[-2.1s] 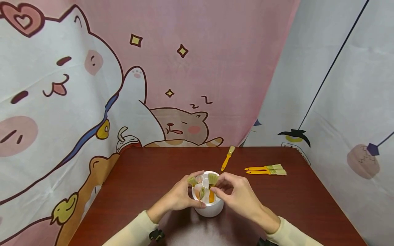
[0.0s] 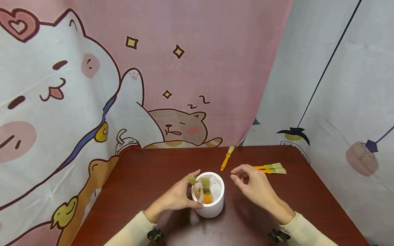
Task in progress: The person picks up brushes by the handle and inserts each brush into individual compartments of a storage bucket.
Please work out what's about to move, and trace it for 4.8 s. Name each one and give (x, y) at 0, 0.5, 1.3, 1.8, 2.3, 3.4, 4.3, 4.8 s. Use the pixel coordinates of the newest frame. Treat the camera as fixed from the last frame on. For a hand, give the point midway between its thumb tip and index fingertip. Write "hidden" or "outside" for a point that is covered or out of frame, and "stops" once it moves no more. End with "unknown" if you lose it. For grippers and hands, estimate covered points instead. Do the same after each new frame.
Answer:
yellow-handled paint brush: (269, 171) (269, 171) (269, 171) (269, 171) (261, 171) (261, 175) (266, 174) (268, 175)
right hand: (237, 177) (257, 169) (265, 170) (268, 172) (268, 172) (269, 175) (277, 174) (278, 175)

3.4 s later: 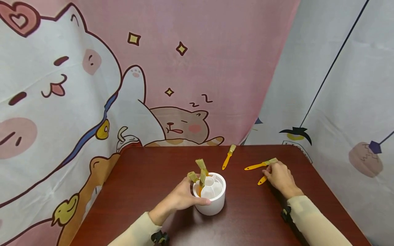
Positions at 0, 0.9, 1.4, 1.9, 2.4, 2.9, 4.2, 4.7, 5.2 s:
yellow-handled paint brush: (266, 176) (271, 175) (273, 176) (274, 176) (270, 169) (259, 166) (239, 167) (234, 169) (225, 170)
right hand: (271, 174) (279, 174) (280, 175) (280, 175) (277, 164) (265, 160) (244, 163) (239, 165) (233, 169)

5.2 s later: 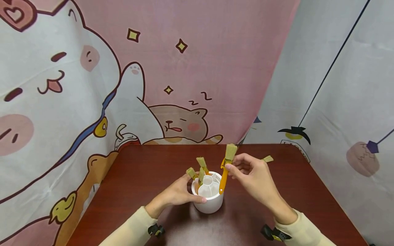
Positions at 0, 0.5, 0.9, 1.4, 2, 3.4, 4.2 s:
yellow-handled paint brush: (227, 167) (216, 174) (210, 176) (208, 176) (208, 177) (207, 186) (206, 182)
right hand: (232, 167) (223, 173) (218, 176) (217, 177) (216, 178) (214, 189) (238, 175)

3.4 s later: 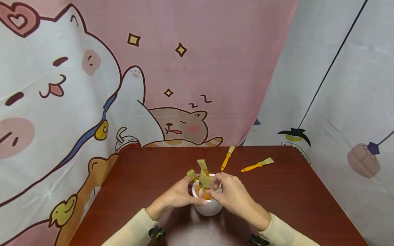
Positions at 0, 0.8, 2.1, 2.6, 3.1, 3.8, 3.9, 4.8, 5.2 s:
yellow-handled paint brush: (206, 188) (205, 180) stops
right hand: (214, 191) (238, 177) (265, 168) (268, 168) (266, 168) stops

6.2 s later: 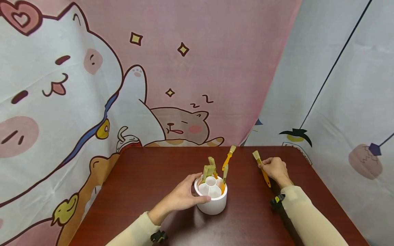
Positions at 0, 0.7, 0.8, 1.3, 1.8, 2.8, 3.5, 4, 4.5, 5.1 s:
yellow-handled paint brush: (262, 169) (250, 165) (248, 165) (242, 162) (226, 166) (208, 191) (207, 193) (200, 189) stops
right hand: (266, 166) (255, 162) (253, 161) (247, 159) (233, 167) (213, 192) (213, 195) (227, 177) (242, 155) (242, 154)

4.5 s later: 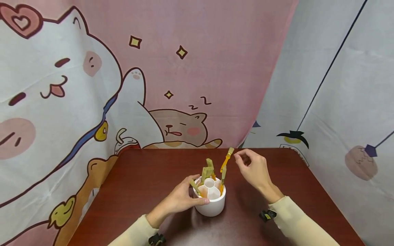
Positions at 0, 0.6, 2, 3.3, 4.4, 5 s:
yellow-handled paint brush: (228, 158) (228, 158) (230, 160) (238, 161) (230, 164) (217, 179)
right hand: (240, 157) (240, 156) (235, 160) (242, 157) (234, 164) (223, 181)

